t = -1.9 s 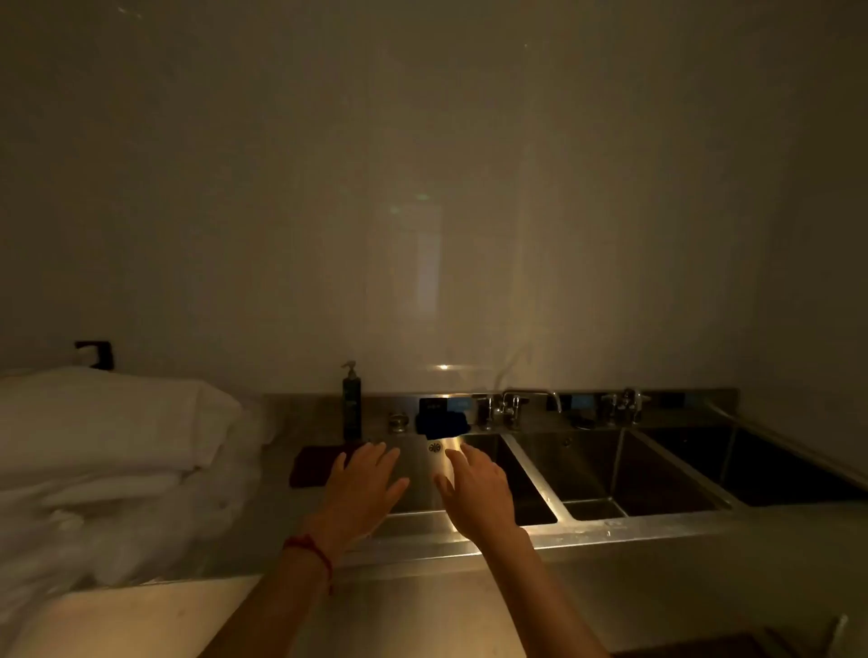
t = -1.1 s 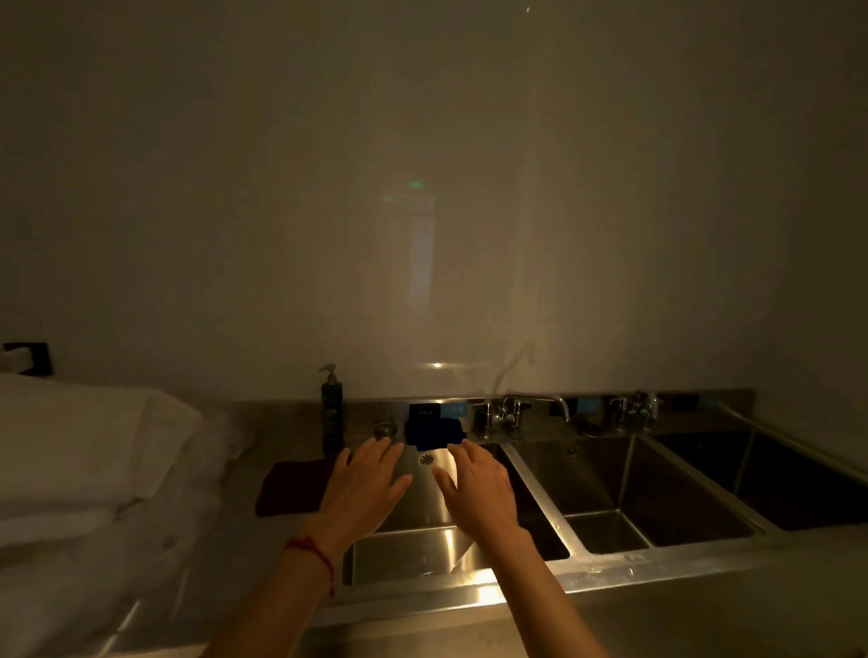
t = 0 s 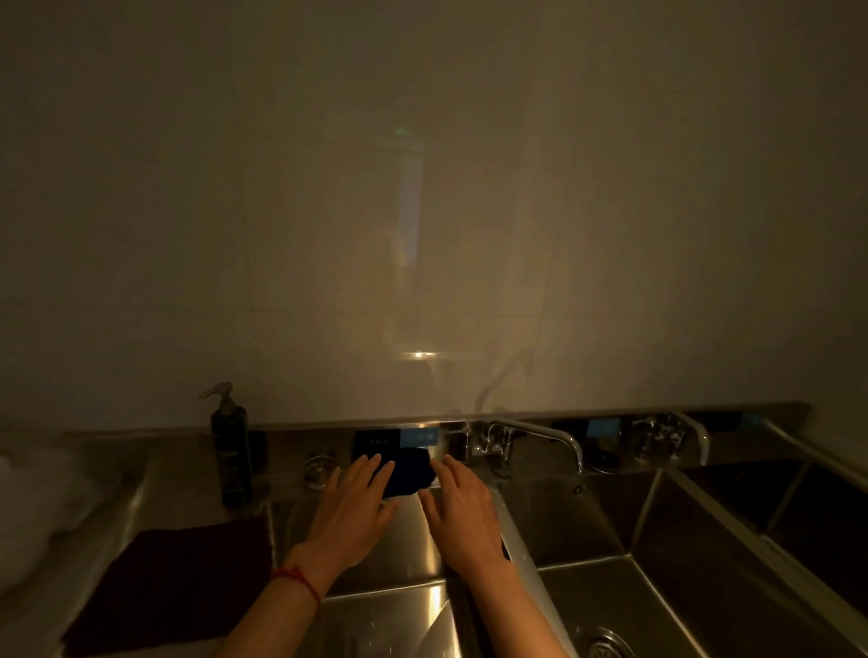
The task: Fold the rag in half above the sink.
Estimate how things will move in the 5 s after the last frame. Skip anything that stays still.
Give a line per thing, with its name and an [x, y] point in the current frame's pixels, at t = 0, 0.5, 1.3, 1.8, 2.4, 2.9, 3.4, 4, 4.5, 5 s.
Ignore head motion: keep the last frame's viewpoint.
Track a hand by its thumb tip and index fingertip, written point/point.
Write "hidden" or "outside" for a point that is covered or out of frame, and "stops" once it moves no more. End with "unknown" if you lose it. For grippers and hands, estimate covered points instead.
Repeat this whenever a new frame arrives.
blue rag: [404, 471] [404, 471] [404, 471] [404, 471] [404, 471] [394, 471] [394, 478] [390, 482] [395, 482] [412, 478]
left hand: [398, 489]/[391, 448] [409, 473]/[401, 440] [393, 472]/[389, 444] [388, 520]/[382, 483] [388, 513]/[383, 476] [374, 486]/[383, 471] [373, 467]/[378, 482] [390, 534]/[379, 497] [390, 528]/[381, 490] [398, 520]/[400, 476]
right hand: [421, 484]/[432, 449] [429, 466]/[432, 435] [401, 505]/[405, 468] [401, 505]/[399, 470] [401, 501]/[398, 471] [402, 505]/[398, 476] [401, 515]/[398, 480] [401, 511]/[396, 477] [407, 501]/[403, 471] [422, 482]/[420, 462]

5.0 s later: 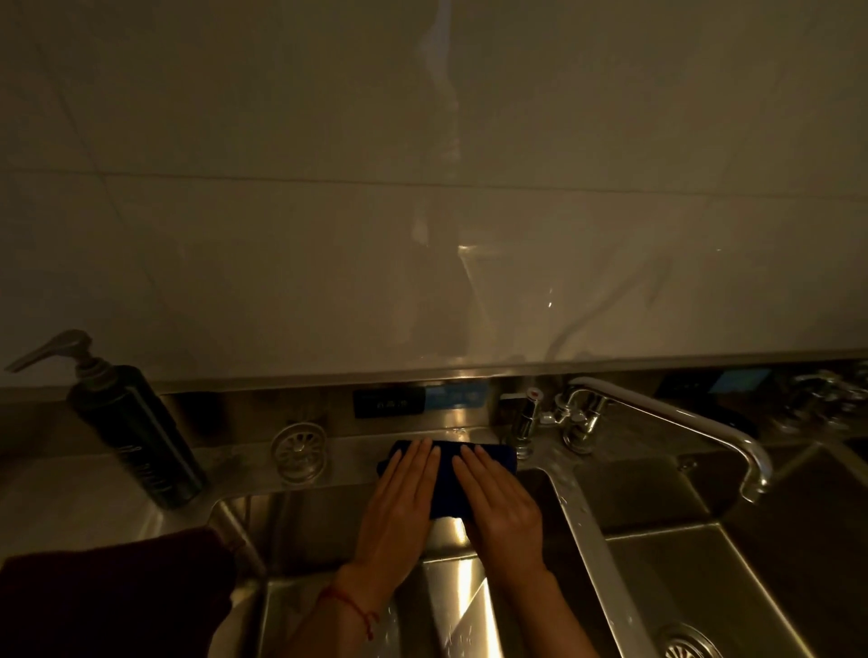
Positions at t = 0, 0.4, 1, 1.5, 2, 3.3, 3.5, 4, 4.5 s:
blue rag: [446, 475] [490, 502] [622, 593] outside outside outside outside outside outside
left hand: [423, 548]/[426, 475] [470, 591]/[470, 502] [658, 645]/[595, 584] outside/[745, 565] outside outside outside outside outside
right hand: [464, 491]/[461, 460] [500, 541]/[506, 492] [638, 626]/[656, 584] outside outside outside outside outside outside

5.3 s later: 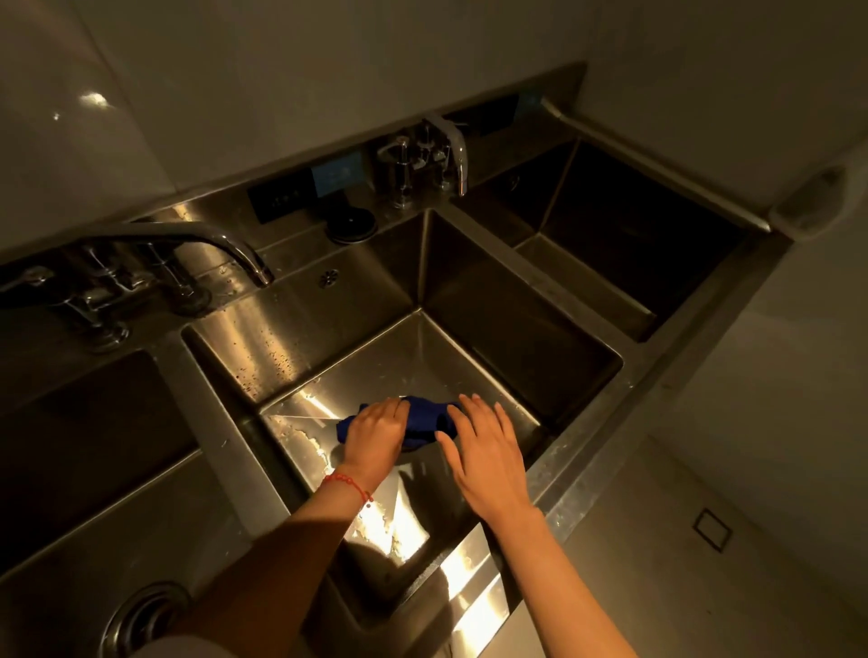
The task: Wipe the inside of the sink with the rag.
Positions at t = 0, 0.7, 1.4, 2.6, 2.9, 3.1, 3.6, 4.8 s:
blue rag: [404, 423] [369, 417] [351, 421] [355, 448] [350, 440] [350, 437] [354, 448] [344, 439]
left hand: [386, 463]/[397, 429] [365, 417]/[365, 400] [348, 417]/[344, 408] [359, 468]/[350, 440] [357, 494]/[349, 461] [356, 446]/[349, 419] [363, 477]/[364, 445] [356, 455]/[350, 422]
right hand: [440, 428]/[450, 404] [444, 417]/[454, 400] [446, 424]/[453, 406] [456, 429]/[457, 419] [455, 432]/[458, 421] [455, 432]/[458, 423] [455, 431]/[457, 418] [455, 432]/[458, 415]

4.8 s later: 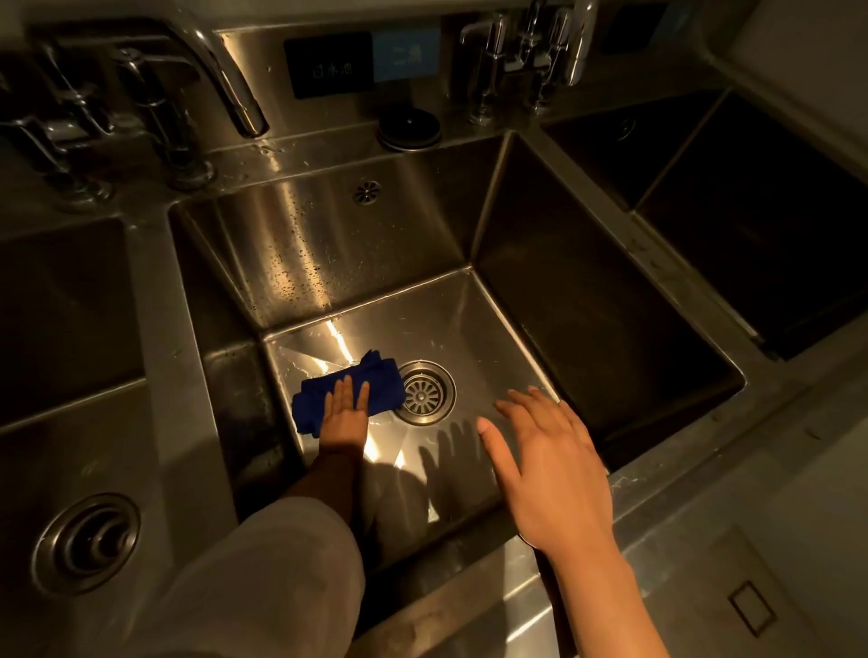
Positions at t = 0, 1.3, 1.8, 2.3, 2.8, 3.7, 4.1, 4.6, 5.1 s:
blue rag: [349, 392] [338, 362] [338, 384] [343, 399] [332, 365] [324, 339] [322, 335] [331, 352] [343, 368]
left hand: [357, 413]/[359, 374] [337, 384]/[352, 346] [343, 403]/[352, 366] [356, 417]/[361, 382] [338, 389]/[347, 349] [330, 362]/[336, 320] [328, 362]/[335, 317] [335, 378]/[345, 338] [338, 393]/[363, 355]

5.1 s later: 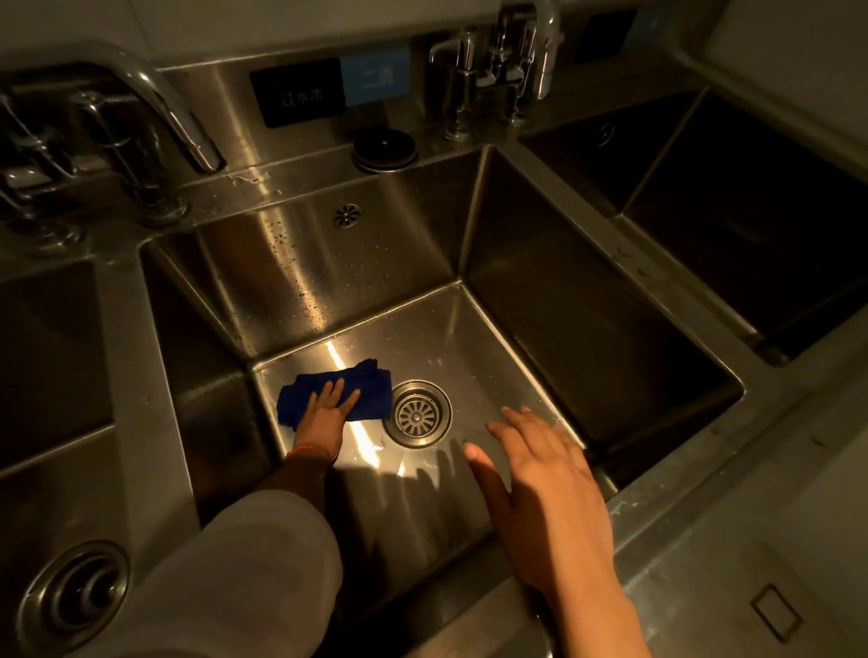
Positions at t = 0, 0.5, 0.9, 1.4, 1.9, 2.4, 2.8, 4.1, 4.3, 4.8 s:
blue rag: [335, 393] [334, 393] [335, 394] [336, 392] [339, 379] [339, 375] [343, 370] [388, 346] [400, 343] [397, 345]
left hand: [331, 420]/[354, 379] [350, 423]/[353, 381] [365, 413]/[360, 373] [367, 417]/[367, 377] [339, 406]/[370, 378] [384, 399]/[341, 365] [372, 402]/[349, 358] [408, 386]/[397, 338] stops
right hand: [471, 443]/[477, 410] [500, 440]/[524, 423] [543, 413]/[562, 408] [538, 418]/[550, 420] [537, 414]/[549, 418] [537, 415]/[552, 419] [538, 415]/[555, 421] [538, 417]/[550, 427] [537, 417]/[550, 428] [536, 411]/[549, 412]

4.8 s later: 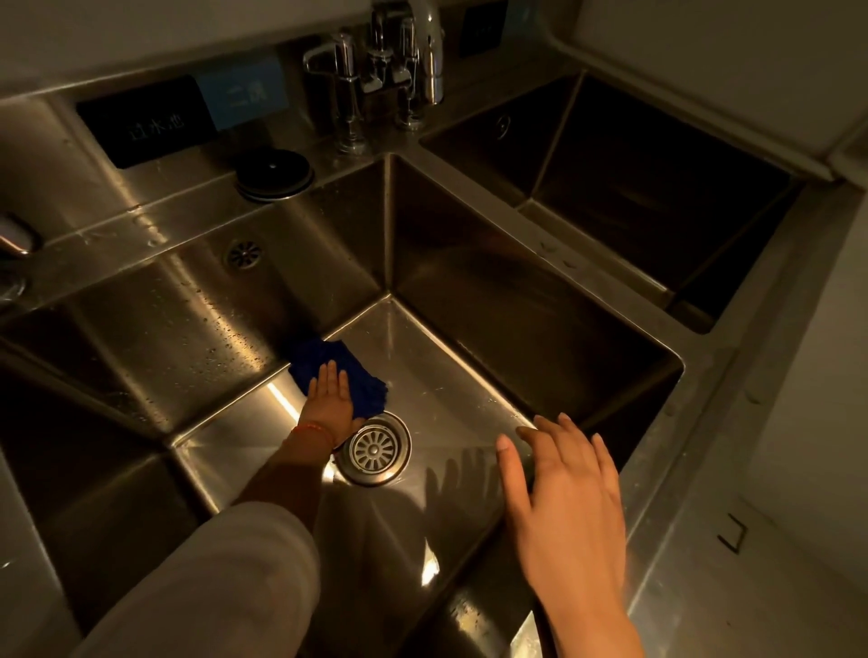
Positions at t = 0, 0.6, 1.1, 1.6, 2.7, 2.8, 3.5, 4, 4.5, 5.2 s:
blue rag: [336, 379] [298, 402] [286, 410] [316, 386] [374, 346] [378, 345] [370, 352] [337, 372] [328, 380] [358, 364]
left hand: [360, 414]/[338, 366] [325, 439]/[299, 392] [317, 445]/[290, 398] [344, 422]/[322, 376] [396, 379]/[380, 335] [399, 375]/[382, 333] [389, 386]/[371, 343] [362, 409]/[339, 363] [351, 416]/[332, 369] [355, 399]/[367, 354]
right hand: [499, 441]/[510, 430] [498, 441]/[513, 432] [499, 442]/[510, 430] [500, 441]/[511, 431] [497, 437]/[505, 411] [496, 439]/[504, 416] [495, 429]/[505, 402] [499, 429]/[508, 405] [499, 429]/[509, 407] [499, 426]/[510, 397]

